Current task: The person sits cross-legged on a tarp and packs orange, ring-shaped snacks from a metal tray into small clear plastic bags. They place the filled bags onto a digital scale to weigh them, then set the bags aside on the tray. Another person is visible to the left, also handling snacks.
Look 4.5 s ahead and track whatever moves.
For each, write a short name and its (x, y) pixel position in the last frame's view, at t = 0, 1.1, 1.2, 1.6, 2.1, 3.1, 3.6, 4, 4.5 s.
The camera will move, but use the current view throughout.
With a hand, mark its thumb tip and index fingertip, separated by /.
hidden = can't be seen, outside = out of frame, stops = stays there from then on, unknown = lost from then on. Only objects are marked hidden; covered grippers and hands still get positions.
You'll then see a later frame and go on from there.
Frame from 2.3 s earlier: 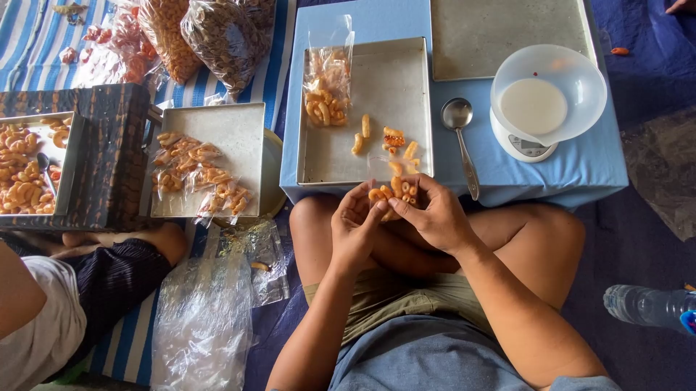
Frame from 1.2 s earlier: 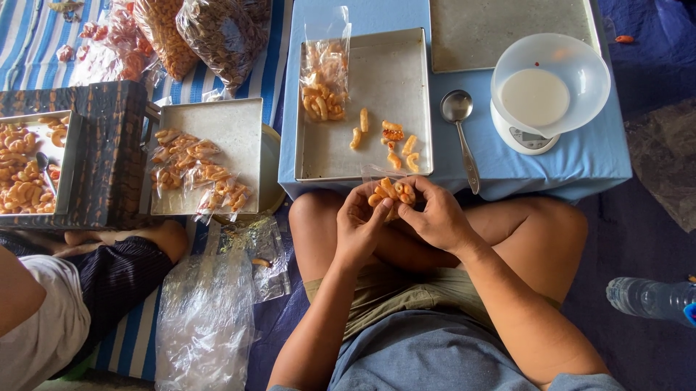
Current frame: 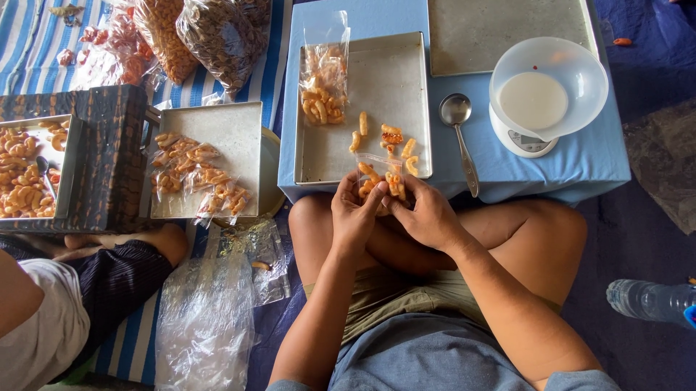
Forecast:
small clear bag of orange snacks: (382, 185) (384, 194) (384, 195) (385, 195) (385, 195) (382, 193) (381, 194) (385, 200) (461, 159)
orange snack piece: (367, 169) (363, 167) (362, 167) (362, 166) (360, 164) (358, 159) (363, 106) stops
left hand: (383, 182)/(369, 166) (374, 173)/(365, 166) (373, 173)/(364, 168) (373, 174)/(365, 168) (369, 174)/(365, 169) (366, 169)/(368, 170) (361, 171)/(362, 169) (375, 183)/(378, 176) (395, 214)/(395, 196)
right hand: (378, 194)/(394, 198) (381, 201)/(395, 202) (379, 201)/(394, 202) (380, 200)/(394, 203) (378, 199)/(391, 200) (379, 197)/(389, 199) (379, 197)/(388, 197) (396, 190)/(400, 176) (496, 141)/(494, 140)

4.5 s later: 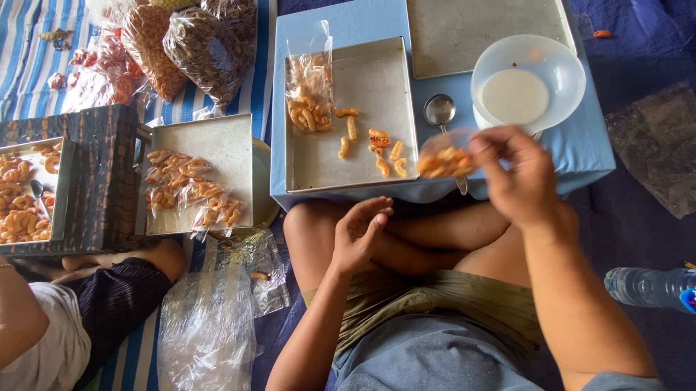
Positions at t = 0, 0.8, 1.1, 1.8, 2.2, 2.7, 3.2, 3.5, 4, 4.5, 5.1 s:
small clear bag of orange snacks: (448, 159) (545, 66) (538, 73) stops
left hand: (386, 217)/(385, 199) (398, 234)/(398, 224) (399, 233)/(399, 223) (417, 240)/(416, 232) (417, 242)/(416, 235) (417, 246)/(416, 237) (417, 250)/(418, 241) stops
right hand: (478, 139)/(477, 139) (587, 42)/(588, 40) (615, 42)/(636, 23) (632, 188)/(669, 172) (611, 202)/(630, 188) (601, 197)/(615, 187) (600, 197)/(609, 187) (600, 196)/(608, 187) (597, 197)/(603, 187) stops

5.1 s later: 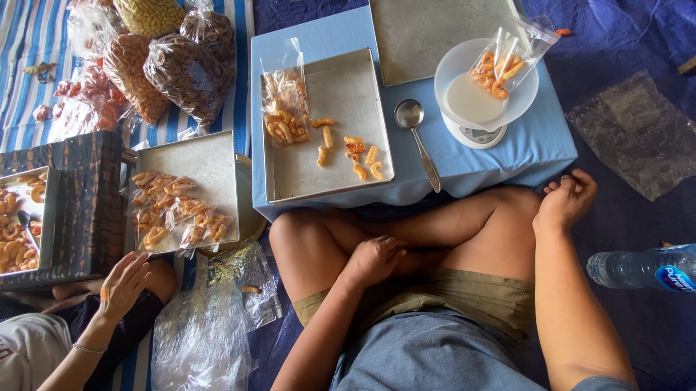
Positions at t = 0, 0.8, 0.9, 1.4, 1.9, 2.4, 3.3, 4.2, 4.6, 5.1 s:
small clear bag of orange snacks: (501, 70) (501, 70) (501, 70) (501, 70) (501, 70) (501, 70) (509, 72) (295, 132) (285, 128) (285, 128)
right hand: (569, 182)/(574, 173) (570, 182)/(574, 174) (569, 183)/(574, 174) (570, 183)/(574, 174) (570, 182)/(574, 174) (544, 56)/(552, 55) (536, 56)/(536, 62) (304, 120)/(300, 120) (324, 110)/(322, 91) (444, 200)/(446, 192)

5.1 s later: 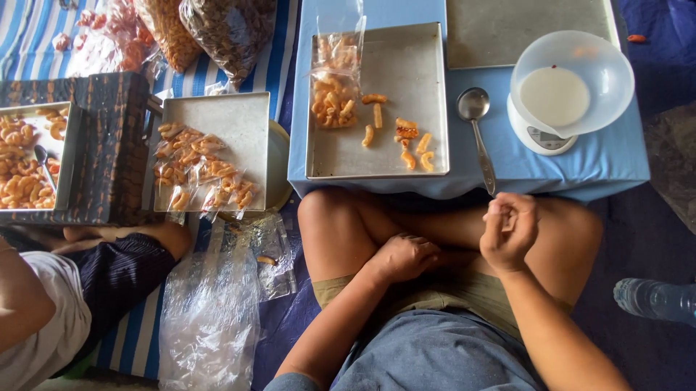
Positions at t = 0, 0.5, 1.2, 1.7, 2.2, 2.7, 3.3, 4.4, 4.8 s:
small clear bag of orange snacks: (179, 199) (179, 199) (179, 199) (179, 199) (179, 199) (189, 203) (174, 201) (170, 179) (163, 174)
left hand: (438, 259)/(438, 251) (402, 251)/(406, 242) (285, 259)/(265, 253) (207, 229)/(190, 233) (189, 208)/(175, 211) (207, 207)/(200, 204) (185, 191)/(171, 194) (184, 174)/(171, 181) (170, 166)/(153, 167)
right hand: (497, 204)/(500, 196) (434, 242)/(435, 225) (428, 243)/(428, 235) (429, 244)/(430, 236) (429, 243)/(430, 235) (432, 241)/(431, 232) stops

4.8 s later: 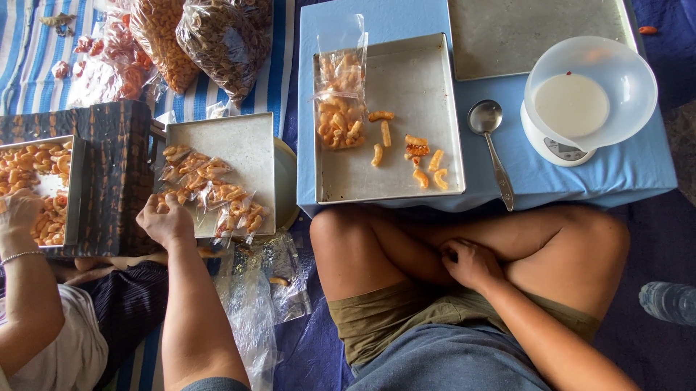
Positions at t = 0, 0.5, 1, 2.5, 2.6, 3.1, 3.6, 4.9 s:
small clear bag of orange snacks: (165, 203) (154, 188) (148, 155) (509, 295) (511, 290) (486, 288) (451, 283) (453, 283)
left hand: (172, 194)/(155, 196) (143, 194)/(132, 182) (132, 168)/(124, 149) (489, 318)/(517, 330) (482, 309)/(511, 317) (479, 302)/(466, 251) (465, 292)/(456, 260) (468, 298)/(457, 273)
right hand: (441, 253)/(446, 241) (445, 256)/(442, 250) (445, 256)/(443, 251) (477, 304)/(461, 270) (482, 290)/(472, 263) (469, 296)/(469, 266) (472, 284)/(467, 266) (469, 290)/(466, 280)

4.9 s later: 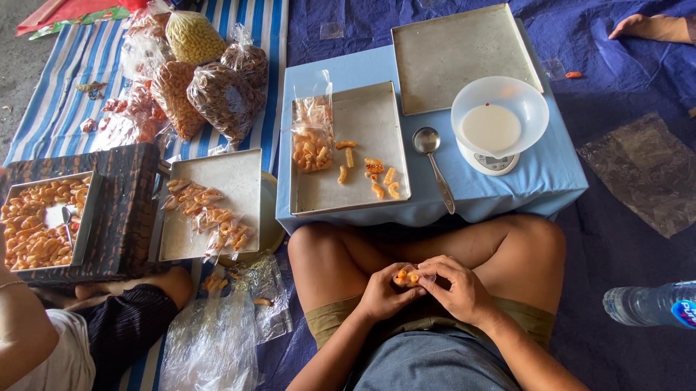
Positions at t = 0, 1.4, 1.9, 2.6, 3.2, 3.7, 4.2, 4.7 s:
small clear bag of orange snacks: (408, 277) (411, 278) (464, 211) (506, 98) stops
left hand: (423, 292)/(415, 271) (414, 282)/(415, 277) (417, 280)/(413, 263) (423, 288)/(420, 276) (423, 285)/(425, 276) (427, 296)/(434, 280) (429, 306)/(443, 293) (427, 301)/(433, 287)
right hand: (421, 281)/(419, 273) (419, 287)/(420, 278) (481, 207)/(484, 206) (529, 85)/(541, 67) (450, 255)/(450, 243) (423, 287)/(423, 281) stops

